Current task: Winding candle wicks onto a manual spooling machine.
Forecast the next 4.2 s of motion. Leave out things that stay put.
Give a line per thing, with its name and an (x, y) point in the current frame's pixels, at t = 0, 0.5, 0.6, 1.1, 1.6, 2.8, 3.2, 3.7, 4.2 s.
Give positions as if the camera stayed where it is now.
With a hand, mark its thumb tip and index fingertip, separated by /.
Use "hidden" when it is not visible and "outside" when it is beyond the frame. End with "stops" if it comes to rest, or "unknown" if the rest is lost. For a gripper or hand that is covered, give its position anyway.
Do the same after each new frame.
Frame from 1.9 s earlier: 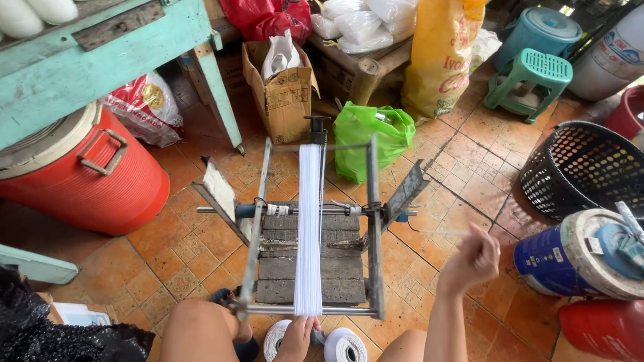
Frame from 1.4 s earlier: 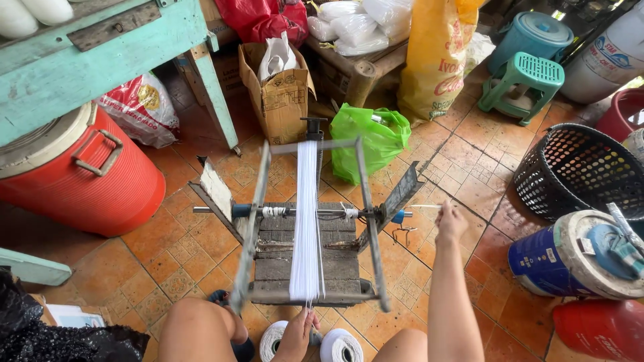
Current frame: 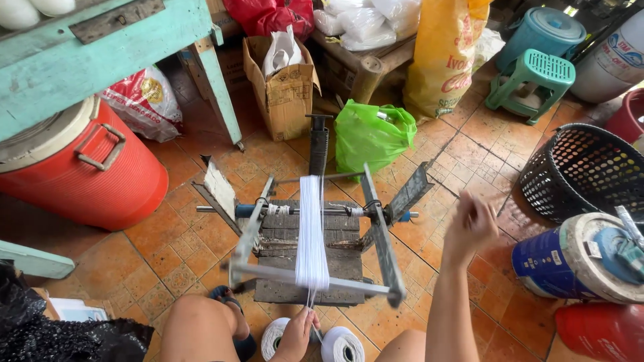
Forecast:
metal winding reel: (314, 229) (319, 207) (317, 203) (318, 203) (316, 224) (323, 226) (319, 215) (314, 223) (323, 197)
white wick string: (312, 233) (314, 203) (312, 203) (314, 197) (313, 230) (322, 228) (316, 215) (316, 226) (322, 191)
white crank pull cord: (447, 188) (445, 226) (442, 232) (439, 186) (447, 232) (443, 202) (435, 203) (447, 222) hidden
right hand: (469, 193)/(466, 194) (470, 231)/(464, 235) (476, 239)/(470, 245) (450, 167)/(448, 170) (485, 233)/(472, 237) (468, 176)/(468, 183) (457, 194)/(454, 198) (485, 218)/(478, 234) (448, 156)/(446, 160)

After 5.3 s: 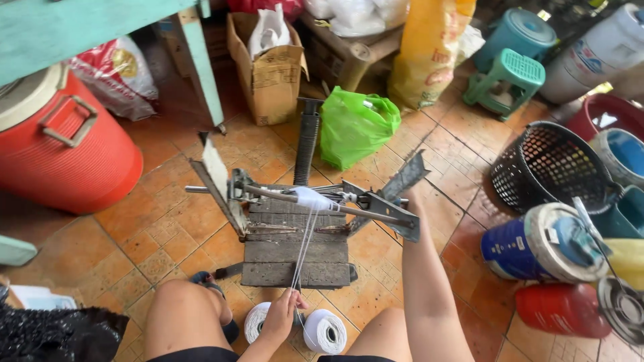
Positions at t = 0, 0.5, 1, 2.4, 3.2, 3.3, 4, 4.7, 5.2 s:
metal winding reel: (317, 203) (283, 200) (280, 196) (316, 190) (318, 200) (318, 200) (317, 196) (318, 194) (326, 191)
white wick string: (314, 200) (277, 199) (276, 195) (315, 183) (318, 189) stops
white crank pull cord: hidden hidden (392, 205) (406, 241) (396, 232) stops
left hand: (294, 293)/(300, 304) (289, 298)/(293, 307) (297, 297)/(300, 309) (292, 300)/(295, 310) (276, 183)/(266, 165) (272, 157)/(258, 98) (254, 167)/(256, 115) (260, 174)/(256, 134) (261, 223)/(261, 214)
right hand: (394, 171)/(388, 168) (389, 179)/(385, 182) (404, 207)/(400, 210) (413, 267)/(416, 266) (425, 199)/(452, 166) (407, 194)/(428, 144) (399, 182)/(404, 154) (397, 186)/(408, 156) (413, 233)/(413, 232)

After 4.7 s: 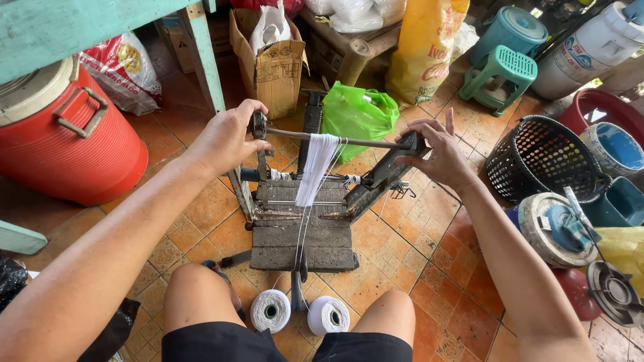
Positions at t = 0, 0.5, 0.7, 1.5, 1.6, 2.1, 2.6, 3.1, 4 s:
white crank pull cord: (393, 206) (393, 206) (393, 206) (393, 206) (393, 206) (393, 206) (393, 206) (393, 206) (413, 221)
left hand: (267, 151)/(263, 114) (270, 197)/(269, 189) (280, 213)/(260, 192) (279, 210)/(271, 200) (279, 209)/(271, 200) (270, 194)/(271, 206) (270, 197)/(273, 202) (313, 240)/(286, 231) (316, 259)/(320, 273)
right hand: (394, 161)/(403, 133) (409, 207)/(409, 207) (354, 220)/(368, 201) (355, 224)/(361, 205) (353, 226)/(357, 205) (375, 205)/(353, 208) (377, 208)/(353, 207) (377, 225)/(379, 218) (419, 245)/(426, 229)

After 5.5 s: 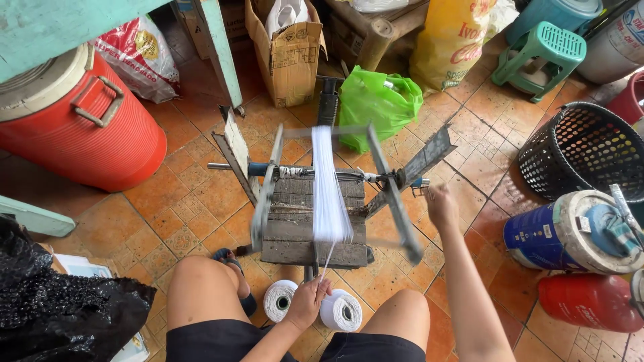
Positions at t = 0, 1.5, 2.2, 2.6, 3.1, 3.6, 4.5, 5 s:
metal winding reel: (328, 187) (333, 163) (358, 164) (347, 182) (333, 180) (330, 171) (322, 170) (320, 170)
white wick string: (328, 187) (330, 159) (347, 163) (332, 184) (331, 178) (338, 167) (326, 168) (326, 168)
left hand: (328, 281)/(327, 295) (329, 282)/(326, 296) (328, 284)/(329, 301) (328, 280)/(330, 294) (325, 277)/(326, 292) (325, 281)/(324, 295) (273, 193)/(250, 169) (274, 147)/(240, 117)
right hand: (429, 192)/(430, 195) (456, 137)/(469, 111) (449, 161)/(448, 150) (439, 191)/(443, 185) (442, 230)/(442, 226) (415, 187)/(434, 177) (432, 169)/(444, 166) (439, 176)/(448, 171)

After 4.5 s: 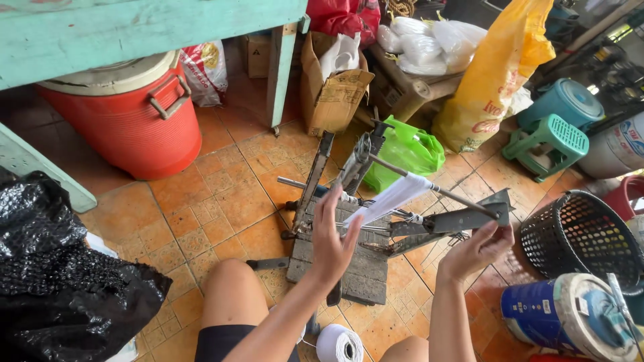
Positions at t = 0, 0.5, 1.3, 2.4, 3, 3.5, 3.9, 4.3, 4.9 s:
metal winding reel: (392, 201) (395, 201) (399, 203) (396, 202) (383, 201) (381, 201) (407, 212) (398, 220) (370, 205)
white wick string: (390, 199) (390, 199) (390, 199) (390, 199) (390, 199) (382, 198) (375, 208) (382, 218) (370, 205)
white crank pull cord: hidden hidden hidden hidden (434, 250) (431, 255) (472, 252) (487, 214) (483, 240)
left hand: (361, 211)/(342, 187) (373, 174)/(348, 143) (372, 159)/(361, 139) (361, 166)/(351, 142) (379, 239)/(360, 218) (363, 267)/(366, 274) (357, 295)/(357, 302) (360, 291)/(359, 300) (347, 299)/(345, 313)
right hand: (493, 221)/(501, 221) (493, 229)/(499, 226) (479, 224)/(488, 225) (477, 227)/(493, 219) (451, 256)/(466, 246) (420, 269)/(428, 259) (480, 268)/(477, 263) (515, 194)/(522, 189) (461, 216)/(457, 210)

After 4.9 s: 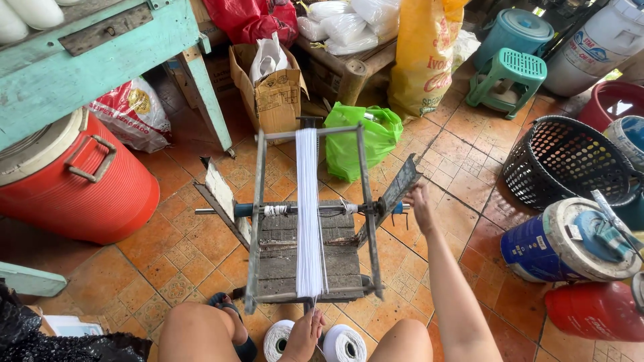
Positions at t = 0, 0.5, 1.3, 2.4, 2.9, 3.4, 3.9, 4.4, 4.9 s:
metal winding reel: (312, 211) (313, 219) (320, 204) (314, 224) (310, 201) (311, 212) (316, 197) (308, 208) (308, 201)
white wick string: (309, 211) (308, 220) (316, 201) (312, 225) (307, 198) (311, 212) (313, 194) (311, 208) (307, 197)
white crank pull cord: (423, 214) (426, 238) (445, 217) (437, 241) (416, 186) (425, 245) (430, 145) (425, 246) (421, 193)
left hand: (319, 313)/(322, 327) (320, 316)/(325, 329) (324, 318)/(327, 332) (318, 314)/(321, 328) (330, 321)/(332, 336) (325, 322)/(326, 336) stops
right hand: (414, 190)/(409, 185) (440, 257)/(439, 247) (468, 231)/(463, 234) (462, 250)/(463, 250) (427, 163)/(424, 167) (447, 257)/(443, 261) (422, 153)/(420, 158) (449, 260)/(446, 265) (437, 173)/(431, 176)

